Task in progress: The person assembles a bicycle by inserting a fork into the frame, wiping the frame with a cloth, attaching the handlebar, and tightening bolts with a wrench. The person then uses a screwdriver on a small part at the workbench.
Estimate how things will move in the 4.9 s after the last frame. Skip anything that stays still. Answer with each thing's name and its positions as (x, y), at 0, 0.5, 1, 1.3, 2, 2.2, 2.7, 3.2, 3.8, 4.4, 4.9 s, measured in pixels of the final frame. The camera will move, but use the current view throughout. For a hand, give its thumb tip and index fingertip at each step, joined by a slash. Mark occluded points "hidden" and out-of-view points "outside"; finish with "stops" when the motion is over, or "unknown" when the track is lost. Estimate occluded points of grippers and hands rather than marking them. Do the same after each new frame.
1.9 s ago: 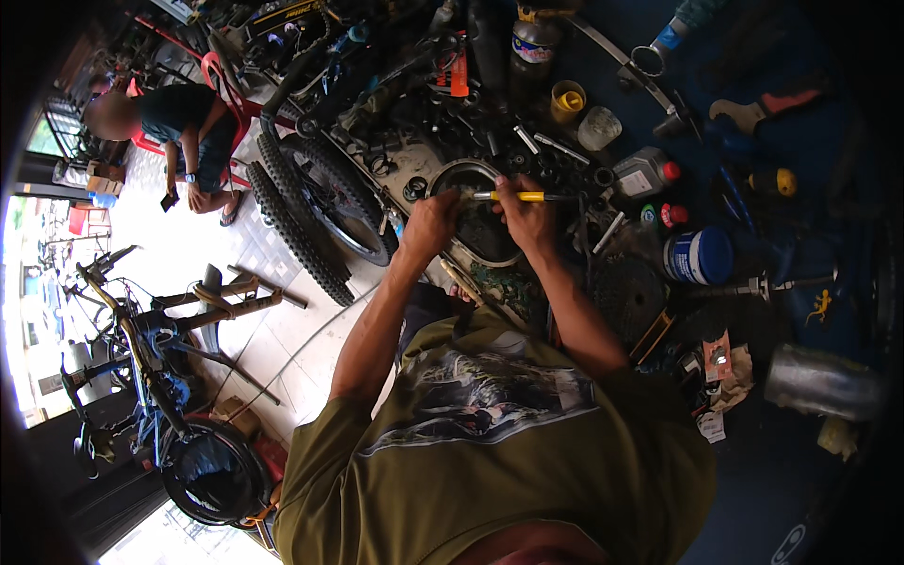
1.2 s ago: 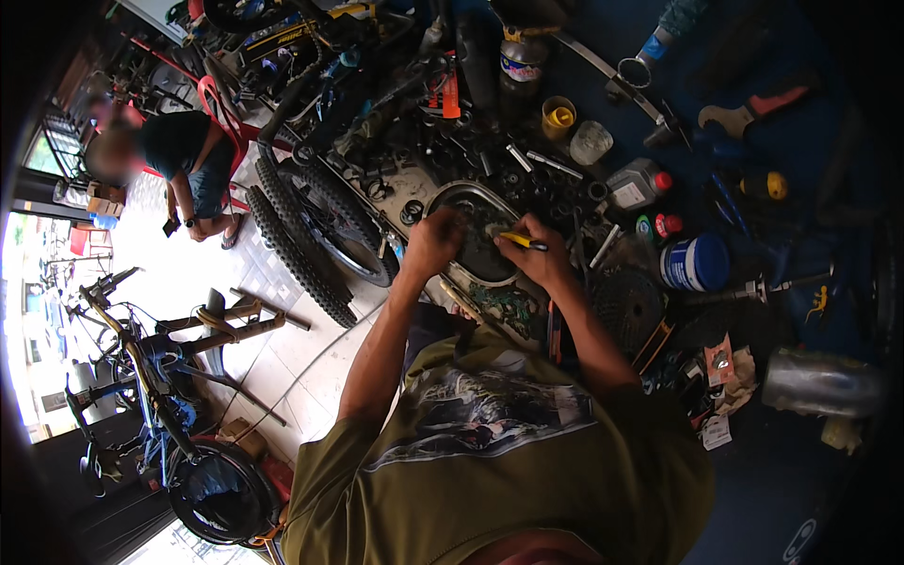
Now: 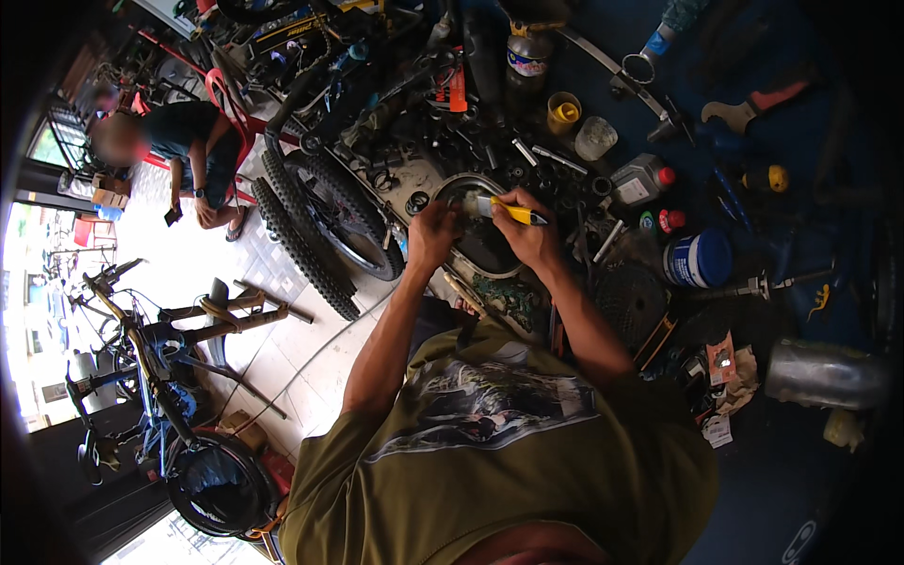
small metal bearing ring: (456, 206) (453, 208) (460, 209) (452, 211) (451, 211) (453, 211) (450, 197) (441, 195) (455, 204) stops
left hand: (453, 212)/(452, 203) (448, 208)/(449, 200) (448, 204)/(457, 203) (441, 206)/(448, 207) (437, 199)/(447, 207) (440, 199)/(449, 209) (435, 192)/(451, 192) (433, 194)/(443, 196) (451, 204)/(453, 197) stops
right hand: (492, 208)/(500, 204) (501, 221)/(509, 215) (494, 200)/(493, 212) (484, 210)/(484, 216) (489, 213)/(488, 211) (494, 211)/(495, 211) (484, 216)/(483, 217) (491, 205)/(491, 214) (497, 210)/(501, 214) (496, 193)/(494, 206) (499, 216)/(504, 223)

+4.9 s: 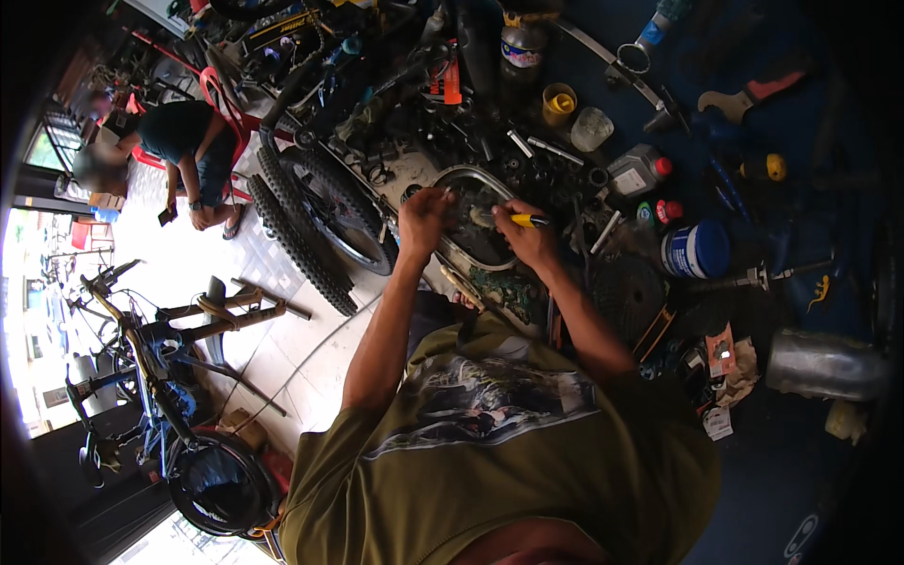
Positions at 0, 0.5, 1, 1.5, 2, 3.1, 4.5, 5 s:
yellow-handled paintbrush: (510, 218) (526, 224) (514, 230) (501, 244) stops
small metal bearing ring: (448, 196) (464, 211) (460, 203) hidden hidden (455, 214) stops
orange and black utility knife: (554, 316) (554, 316) (554, 316) (554, 316) (551, 301) (489, 206) (480, 208) (480, 208)
left hand: (451, 194)/(448, 194) (469, 217)/(463, 211) (461, 218)/(462, 214) (462, 224)/(468, 218) (468, 221)/(459, 199) (444, 204)/(453, 207) stops
right hand: (494, 208)/(499, 215) (508, 216)/(514, 216) (509, 234)/(499, 212) (623, 234)/(623, 220) (546, 307)/(567, 295) (481, 222)/(477, 200) stops

